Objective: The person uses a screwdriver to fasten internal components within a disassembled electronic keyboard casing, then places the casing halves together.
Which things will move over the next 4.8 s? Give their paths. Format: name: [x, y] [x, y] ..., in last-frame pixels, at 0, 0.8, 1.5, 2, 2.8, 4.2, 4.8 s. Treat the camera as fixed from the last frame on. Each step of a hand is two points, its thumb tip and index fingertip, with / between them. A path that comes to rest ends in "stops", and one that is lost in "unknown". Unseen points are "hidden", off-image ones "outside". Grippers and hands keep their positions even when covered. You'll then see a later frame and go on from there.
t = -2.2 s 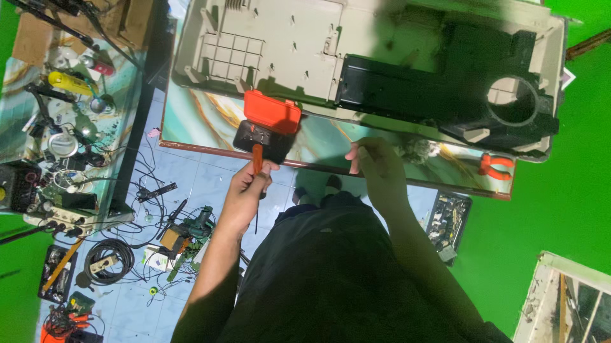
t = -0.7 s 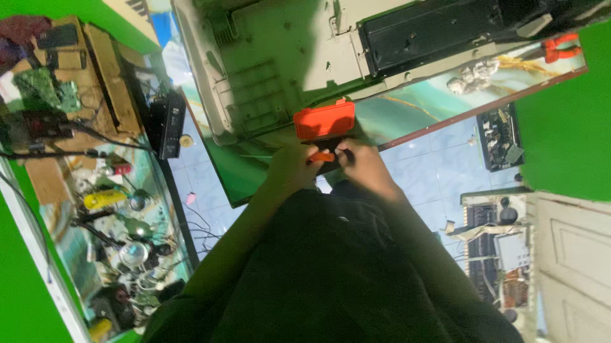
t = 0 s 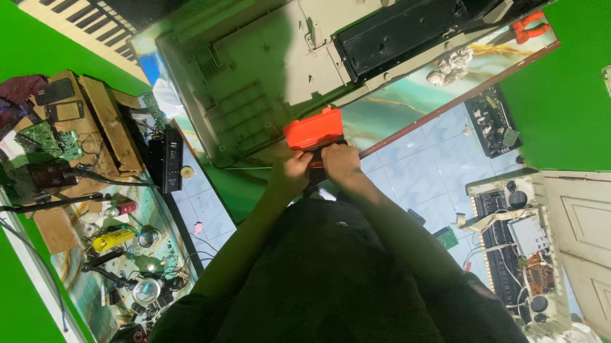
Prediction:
orange-handled screwdriver: [298, 160] [287, 168] [299, 167] [372, 152] hidden outside outside
left hand: [304, 167]/[311, 158] [307, 164]/[312, 157] [312, 160]/[311, 161] [386, 142]/[375, 155] [481, 139]/[488, 130] [433, 27]/[429, 22] [417, 22]/[414, 22]
right hand: [332, 160]/[331, 160] [328, 162]/[326, 161] [330, 165]/[333, 157] [404, 156]/[406, 144] [489, 132]/[493, 109] outside outside

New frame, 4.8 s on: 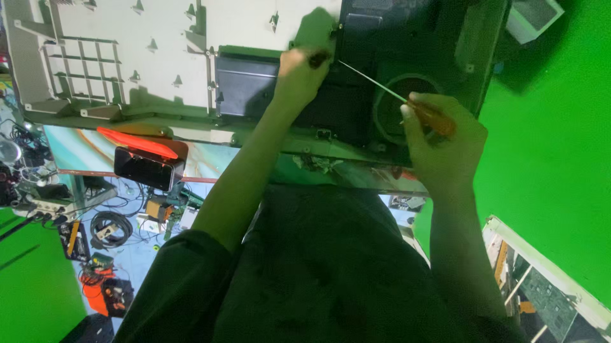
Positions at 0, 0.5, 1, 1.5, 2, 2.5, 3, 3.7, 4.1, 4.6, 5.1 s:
orange-handled screwdriver: [401, 98] [391, 98] [392, 92] [394, 93] [392, 95] [390, 92] [392, 92] [391, 91] [389, 90] [381, 81] [368, 57]
left hand: [329, 59]/[328, 56] [324, 51]/[325, 46] [329, 55]/[318, 48] [326, 58]/[315, 46] [318, 51]/[317, 35] [323, 45]/[316, 30] [312, 48]/[313, 44] [325, 67]/[318, 59] [326, 66]/[318, 62] [326, 64]/[330, 59] [324, 61]/[336, 45]
right hand: [407, 113]/[416, 100] [395, 112]/[403, 97] [400, 107]/[407, 94] [401, 106]/[408, 94] [397, 106]/[403, 94] [397, 104]/[401, 94] [397, 104]/[404, 92] [393, 103]/[400, 92] [393, 105]/[396, 95] [384, 92]/[389, 85] [360, 60]/[376, 54]

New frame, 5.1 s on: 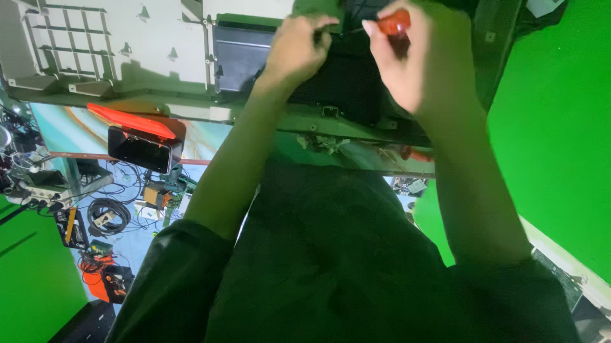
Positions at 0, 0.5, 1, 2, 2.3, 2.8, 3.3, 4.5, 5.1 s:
orange-handled screwdriver: [376, 27] [359, 5] [361, 7] [365, 13] [362, 18] [358, 17] hidden hidden hidden
left hand: [326, 36]/[339, 18] [348, 17]/[353, 6] [350, 24]/[360, 18] [355, 25]/[367, 15] [353, 26]/[363, 21] [353, 26]/[360, 29] [350, 24]/[358, 20] [357, 34]/[360, 24] [340, 29]/[342, 27]
right hand: [368, 30]/[385, 22] [352, 15]/[369, 2] [347, 8]/outside [369, 17]/outside [366, 28]/outside [353, 25]/[362, 3] [355, 12]/[370, 3] [370, 33]/outside [340, 16]/outside

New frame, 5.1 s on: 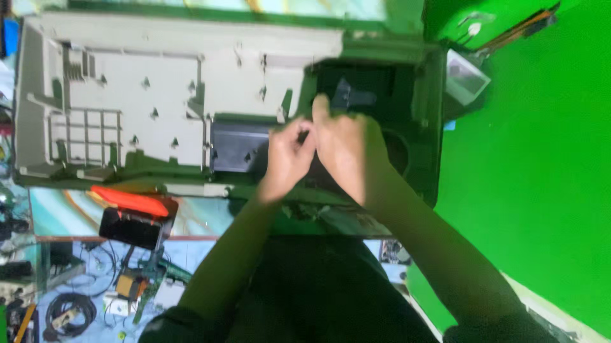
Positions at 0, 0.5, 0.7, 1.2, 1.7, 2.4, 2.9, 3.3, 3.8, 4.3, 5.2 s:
orange-handled screwdriver: hidden hidden hidden hidden hidden hidden [363, 116] [331, 165] [220, 200] [202, 238] [117, 259]
left hand: [315, 129]/[317, 127] [315, 137]/[319, 128] [316, 135]/[316, 134] [318, 140]/[320, 130] [325, 138]/[328, 123] [325, 136]/[325, 136] [302, 134]/[304, 116] [276, 140]/[295, 134] [228, 188]/[241, 198] [210, 225]/[223, 223] [79, 295]/[83, 281]
right hand: [313, 125]/[325, 99] [324, 137]/[319, 119] [326, 142]/[318, 118] [325, 142]/[317, 115] [323, 140]/[328, 126] [320, 131]/[332, 114] [352, 109]/[371, 108] [351, 175]/[355, 164] [349, 184]/[348, 194] [316, 196]/[311, 188] [130, 257]/[122, 248]

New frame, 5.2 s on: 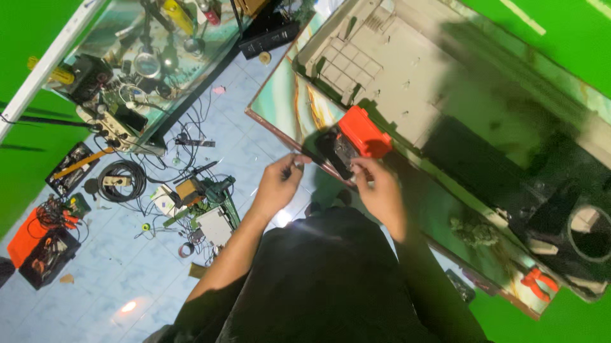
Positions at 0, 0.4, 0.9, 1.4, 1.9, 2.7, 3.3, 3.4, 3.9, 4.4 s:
orange-handled screwdriver: [321, 165] [285, 154] [285, 126] [283, 122] [301, 130] [294, 120] [318, 114] [318, 109] [319, 87] [338, 121]
left hand: [299, 168]/[308, 161] [305, 152]/[309, 139] [307, 133]/[308, 127] [306, 133]/[300, 130] [305, 138]/[298, 133] [304, 129]/[308, 122] [324, 102]/[327, 112] [327, 99]/[329, 105] [325, 62]/[328, 70] [338, 74]/[338, 80]
right hand: [357, 170]/[355, 161] [331, 156]/[332, 155] [328, 133]/[329, 137] [325, 138]/[328, 142] [325, 143]/[329, 144] [319, 139]/[322, 132] [322, 116]/[327, 108] [325, 113]/[332, 105] [313, 118]/[315, 112] [347, 144]/[354, 129]

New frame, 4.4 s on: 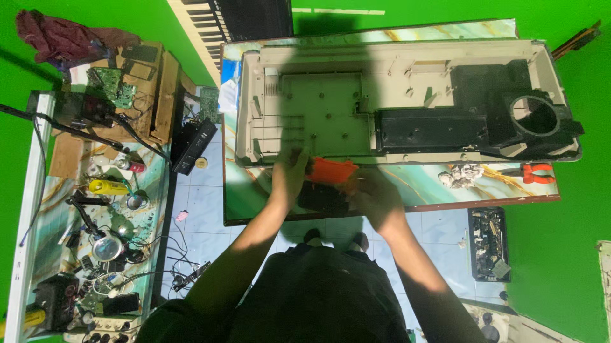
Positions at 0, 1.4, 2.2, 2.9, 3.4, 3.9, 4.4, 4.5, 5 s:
orange-handled screwdriver: [336, 185] [527, 169] [492, 125] [484, 122] [480, 119] [479, 119] [476, 120] [478, 118] [481, 117]
left hand: [306, 150]/[308, 154] [425, 141]/[425, 139] [413, 128]/[409, 128] [412, 130]/[407, 129] [416, 128]/[409, 126] [413, 129]/[407, 126] [416, 129]/[409, 129] [417, 128]/[409, 127] [424, 125]/[417, 124]
right hand: [357, 197]/[352, 182] [533, 180]/[534, 171] [498, 131]/[493, 127] [487, 123]/[482, 121] [484, 120]/[478, 119] [484, 120]/[478, 119] [480, 121]/[475, 120] [480, 120]/[475, 119] [484, 117]/[479, 117]

